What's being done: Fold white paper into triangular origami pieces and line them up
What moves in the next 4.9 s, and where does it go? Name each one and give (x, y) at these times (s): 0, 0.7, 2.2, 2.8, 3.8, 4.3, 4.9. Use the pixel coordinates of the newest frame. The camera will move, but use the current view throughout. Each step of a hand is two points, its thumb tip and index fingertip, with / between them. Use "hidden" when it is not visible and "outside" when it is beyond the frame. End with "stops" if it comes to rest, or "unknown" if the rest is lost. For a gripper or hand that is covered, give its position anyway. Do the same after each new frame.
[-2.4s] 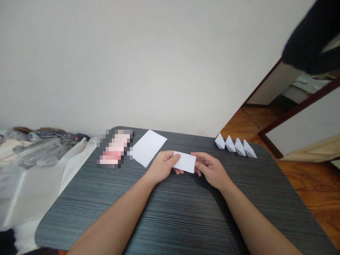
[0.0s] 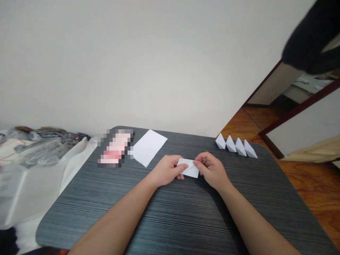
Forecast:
right hand: (195, 161)/(197, 162) (193, 164)/(192, 167) (197, 162)/(196, 170) (194, 163)/(195, 171) (193, 165)/(194, 172) stops

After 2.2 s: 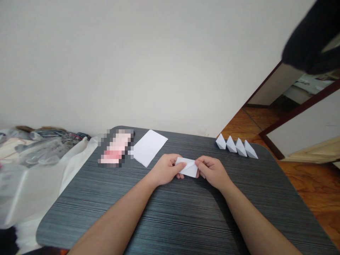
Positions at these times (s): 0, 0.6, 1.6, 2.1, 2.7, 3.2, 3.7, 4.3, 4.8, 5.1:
left hand: (187, 164)/(186, 170) (187, 165)/(186, 170) (187, 164)/(185, 170) (186, 164)/(185, 171) (186, 165)/(186, 171) (189, 167)/(189, 166) (190, 167)/(188, 160) stops
right hand: (197, 162)/(196, 170) (195, 163)/(195, 171) (193, 166)/(194, 172) (193, 166)/(196, 173) (192, 167)/(194, 174) (192, 166)/(195, 174) (191, 167)/(193, 175) (192, 166)/(195, 173) stops

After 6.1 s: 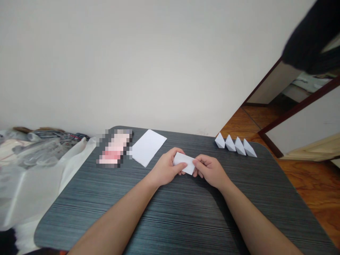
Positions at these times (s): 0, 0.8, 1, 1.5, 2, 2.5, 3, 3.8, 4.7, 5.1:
folded white paper: (185, 163) (183, 165) (184, 166) (184, 162) (183, 159) (187, 158) (191, 157) (184, 161) (184, 161) (188, 160)
left hand: (187, 165)/(186, 157) (186, 165)/(185, 154) (187, 165)/(185, 155) (185, 162)/(182, 153) (183, 158)/(180, 146) (182, 156)/(187, 156) (187, 161)/(185, 168) (155, 146)/(149, 137) (169, 153)/(168, 151) (185, 159)/(186, 160)
right hand: (193, 162)/(194, 170) (192, 163)/(192, 172) (191, 165)/(191, 171) (194, 161)/(195, 168) (198, 160)/(192, 154) (198, 160)/(192, 158) (199, 159)/(199, 165) (190, 161)/(192, 170) (191, 161)/(192, 169) (196, 159)/(197, 166)

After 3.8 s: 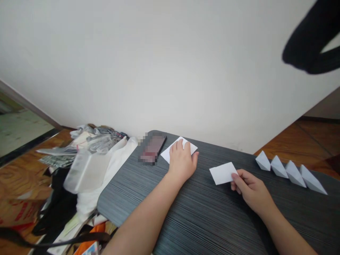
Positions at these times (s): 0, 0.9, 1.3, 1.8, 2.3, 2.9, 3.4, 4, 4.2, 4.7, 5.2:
left hand: (197, 153)/(192, 144) (212, 162)/(210, 159) (228, 171)/(227, 172) (230, 174)/(228, 178) (229, 173)/(226, 177) (226, 170)/(225, 174) (228, 170)/(226, 174) stops
right hand: (233, 175)/(233, 184) (234, 175)/(234, 184) (239, 174)/(239, 182) (238, 175)/(239, 184) (237, 176)/(230, 168) (238, 178)/(228, 172) (235, 180)/(227, 172) (238, 175)/(234, 184) stops

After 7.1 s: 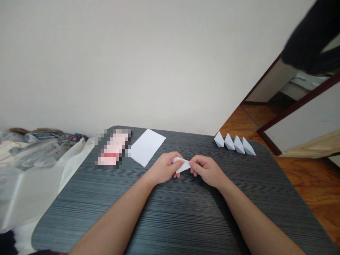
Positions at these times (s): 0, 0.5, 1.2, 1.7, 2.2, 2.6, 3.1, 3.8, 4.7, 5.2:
right hand: (191, 164)/(192, 171) (190, 164)/(190, 168) (189, 164)/(190, 170) (189, 164)/(190, 170) (190, 164)/(191, 169) (190, 164)/(191, 169) (192, 162)/(194, 170) (192, 162)/(195, 171) (193, 163)/(194, 169) (195, 159)/(192, 160)

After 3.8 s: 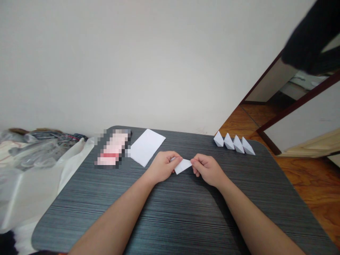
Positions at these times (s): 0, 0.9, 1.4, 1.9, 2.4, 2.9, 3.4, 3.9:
folded white paper: (182, 165) (181, 166) (182, 163) (184, 166) (184, 168) (185, 166) (184, 168) (188, 169)
left hand: (181, 158)/(182, 165) (183, 160)/(185, 165) (182, 156)/(182, 162) (184, 161)/(186, 166) (185, 162)/(190, 164) (186, 164)/(189, 162) (186, 164)/(182, 163) (188, 168)/(187, 169)
right hand: (192, 161)/(195, 171) (193, 162)/(193, 169) (195, 159)/(192, 160) (193, 162)/(188, 159) (193, 162)/(191, 165) (192, 161)/(193, 166) stops

